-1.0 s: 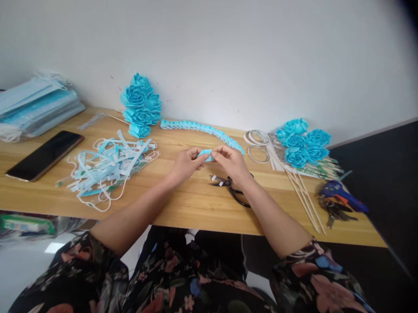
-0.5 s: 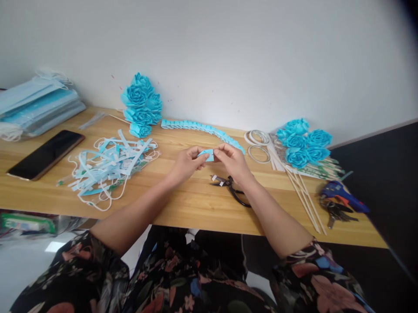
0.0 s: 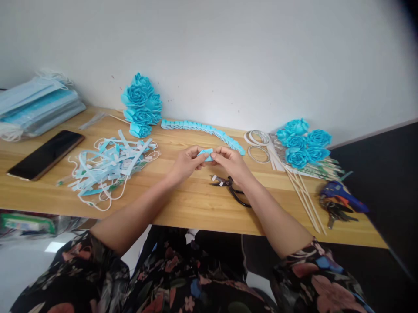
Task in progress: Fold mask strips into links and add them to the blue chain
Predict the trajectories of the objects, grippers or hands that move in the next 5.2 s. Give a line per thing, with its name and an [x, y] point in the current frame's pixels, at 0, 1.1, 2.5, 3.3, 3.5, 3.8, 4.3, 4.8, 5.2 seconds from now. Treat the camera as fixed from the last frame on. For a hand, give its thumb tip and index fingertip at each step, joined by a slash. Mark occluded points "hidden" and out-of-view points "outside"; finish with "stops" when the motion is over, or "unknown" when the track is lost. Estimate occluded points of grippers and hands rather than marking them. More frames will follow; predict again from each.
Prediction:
small white piece of tape: [214, 177] [214, 177] [214, 177] [214, 177] [214, 177] [214, 177] [215, 177] [216, 176] [220, 163]
right hand: [210, 153]/[213, 158] [210, 155]/[213, 159] [222, 177]/[218, 179] [216, 180]/[215, 180] [214, 180]/[215, 181] [216, 177]/[214, 179] [217, 174]/[220, 181] [219, 173]/[217, 177] [223, 163]/[222, 164]

